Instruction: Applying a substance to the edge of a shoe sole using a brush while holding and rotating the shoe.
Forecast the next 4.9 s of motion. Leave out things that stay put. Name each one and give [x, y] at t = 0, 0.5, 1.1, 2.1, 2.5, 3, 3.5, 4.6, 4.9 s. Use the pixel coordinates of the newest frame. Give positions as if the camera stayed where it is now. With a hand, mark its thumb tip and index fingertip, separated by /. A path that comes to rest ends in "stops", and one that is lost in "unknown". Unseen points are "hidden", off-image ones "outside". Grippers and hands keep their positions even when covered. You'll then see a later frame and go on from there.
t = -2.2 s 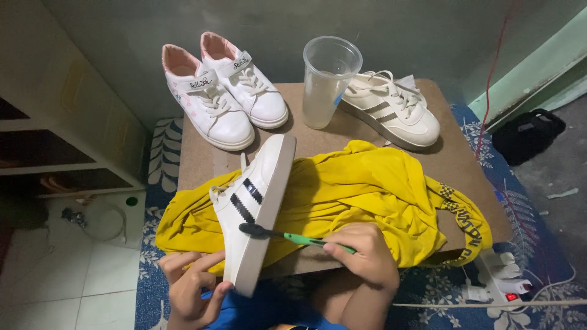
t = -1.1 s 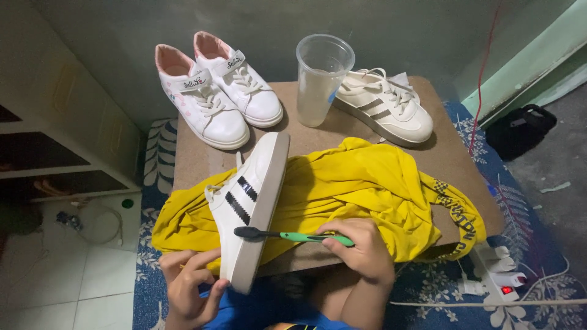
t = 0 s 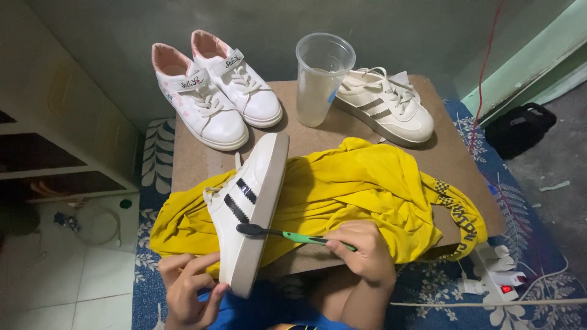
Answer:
green and black toothbrush: [297, 237] [301, 227] [300, 229] [296, 236] [297, 237] [294, 222] [287, 209] [299, 229] [308, 229]
white sneaker with black stripes: [249, 206] [248, 207] [248, 208] [248, 201] [247, 199] [244, 198] [248, 196] [237, 207] [221, 216]
left hand: [225, 282]/[210, 281] [225, 282]/[211, 282] [226, 280]/[211, 281] [222, 279]/[208, 280] [223, 278]/[210, 277] [221, 276]/[209, 277] [215, 274]/[206, 277] [218, 278]/[209, 272] [223, 281]/[209, 277]
right hand: [325, 241]/[323, 244] [330, 234]/[328, 231] [328, 235]/[326, 234] [326, 237]/[325, 239] [325, 239]/[323, 241] [320, 230]/[322, 231] [315, 219]/[322, 216] [330, 235]/[327, 231] [337, 234]/[333, 231]

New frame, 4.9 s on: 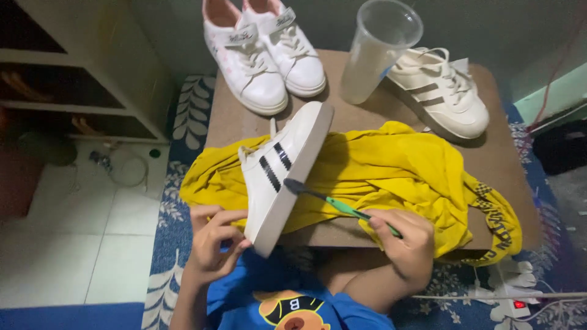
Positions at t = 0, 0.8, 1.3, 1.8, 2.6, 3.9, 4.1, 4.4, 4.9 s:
green and black toothbrush: [341, 206] [345, 206] [346, 206] [345, 203] [347, 203] [342, 190] [356, 186] [350, 211] [351, 215]
white sneaker with black stripes: [280, 173] [270, 179] [255, 179] stops
left hand: [251, 240]/[239, 234] [248, 242]/[238, 228] [212, 231]/[188, 209] [204, 220]/[163, 205] [203, 200]/[154, 192] [160, 209]/[152, 212] [132, 216]/[129, 213] [105, 228]/[102, 232] [125, 291]/[139, 286]
right hand: [371, 217]/[367, 213] [374, 219]/[371, 214] [374, 219]/[373, 214] [372, 215]/[369, 209] [373, 216]/[372, 210] [368, 211]/[365, 208] [382, 210]/[382, 206] [376, 232]/[374, 224] [384, 239]/[387, 222]

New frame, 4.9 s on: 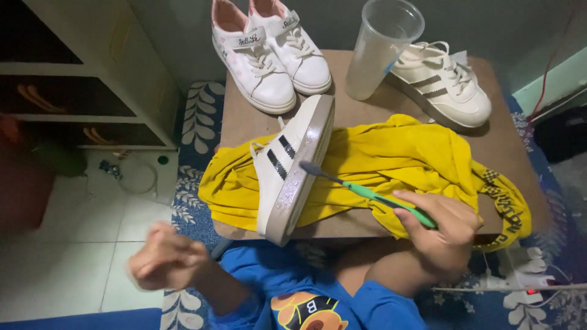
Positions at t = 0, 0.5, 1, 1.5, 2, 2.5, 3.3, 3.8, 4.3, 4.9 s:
green and black toothbrush: [363, 192] [337, 195] [337, 199] [341, 230] [350, 213] [349, 218] [348, 209] [357, 181] [363, 178] [346, 199]
left hand: [155, 271]/[167, 267] [228, 194]/[243, 196] [248, 201]/[256, 198] [249, 203]/[260, 201] [260, 205]/[262, 202] [261, 207]/[263, 202] [263, 211]/[265, 205] [260, 213]/[265, 200] [260, 217]/[263, 190] [265, 221]/[266, 193]
right hand: [396, 210]/[397, 195] [364, 215]/[379, 184] [361, 220]/[362, 208] [368, 235]/[366, 220] [374, 221]/[371, 210] [372, 222]/[369, 210] [373, 221]/[373, 210] [374, 208]/[376, 196] [378, 208]/[381, 194] [373, 215]/[368, 206]

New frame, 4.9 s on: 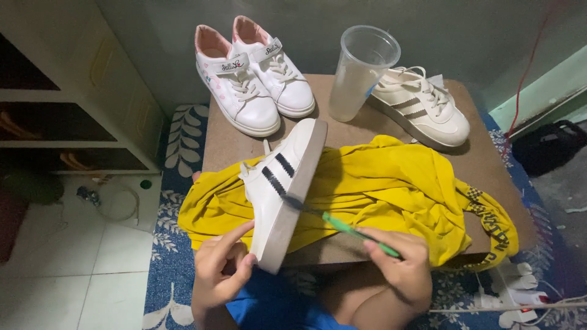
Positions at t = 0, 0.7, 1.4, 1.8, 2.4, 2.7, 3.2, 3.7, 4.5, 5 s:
green and black toothbrush: [338, 225] [348, 221] [351, 221] [329, 236] [352, 209] [354, 202] [396, 151] outside outside [400, 33]
left hand: [254, 253]/[254, 222] [256, 252]/[255, 221] [254, 250]/[252, 223] [256, 251]/[254, 223] [255, 251]/[252, 222] [253, 249]/[249, 219] [252, 243]/[249, 213] [253, 244]/[250, 215] [251, 241]/[248, 214] [250, 239]/[247, 211]
right hand: [367, 241]/[362, 231] [375, 241]/[369, 230] [373, 242]/[372, 228] [359, 251]/[355, 236] [374, 230]/[372, 219] [376, 225]/[374, 215] [417, 185]/[416, 172] [433, 25]/[426, 12] [445, 30]/[434, 24] [425, 45]/[417, 45]

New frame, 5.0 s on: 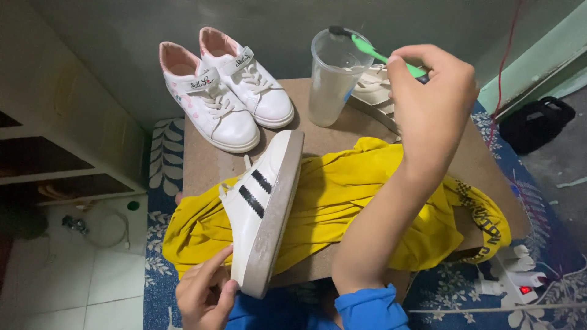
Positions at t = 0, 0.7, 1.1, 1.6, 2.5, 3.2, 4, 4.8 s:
green and black toothbrush: [369, 50] [363, 65] [361, 66] [354, 68] [352, 67] [366, 69] [380, 64] [379, 81]
right hand: [397, 62]/[389, 61] [380, 54]/[377, 61] [372, 55]/[372, 60] [364, 55]/[369, 62] [362, 54]/[364, 65] [397, 74]/[393, 82] [414, 70]/[403, 78] [423, 84]/[414, 68]

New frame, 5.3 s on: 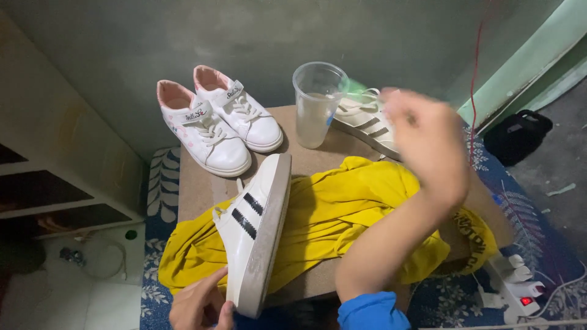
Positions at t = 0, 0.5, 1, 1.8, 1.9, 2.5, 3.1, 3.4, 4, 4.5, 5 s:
green and black toothbrush: [353, 87] [359, 87] [387, 35] [356, 77] [371, 42] [357, 100] [367, 78] [361, 127] [331, 257] [331, 231] [324, 256]
white sneaker with black stripes: [254, 226] [254, 225] [252, 227] [250, 228] [250, 230] [251, 229] [249, 229] [237, 236] [256, 238] stops
left hand: [234, 294]/[228, 267] [235, 292]/[228, 267] [236, 298]/[226, 268] [234, 300]/[224, 268] [235, 302]/[225, 270] [234, 299]/[224, 269] [228, 299]/[221, 273] [220, 312]/[214, 282] [236, 312]/[234, 281] stops
right hand: [396, 102]/[389, 84] [388, 115]/[385, 106] [409, 90]/[412, 79] [381, 103]/[386, 99] [390, 89]/[394, 89] [383, 117]/[379, 139] [400, 132]/[400, 124] [390, 188]/[385, 174] [364, 269]/[360, 259] [359, 256]/[355, 244] [353, 269]/[349, 257]

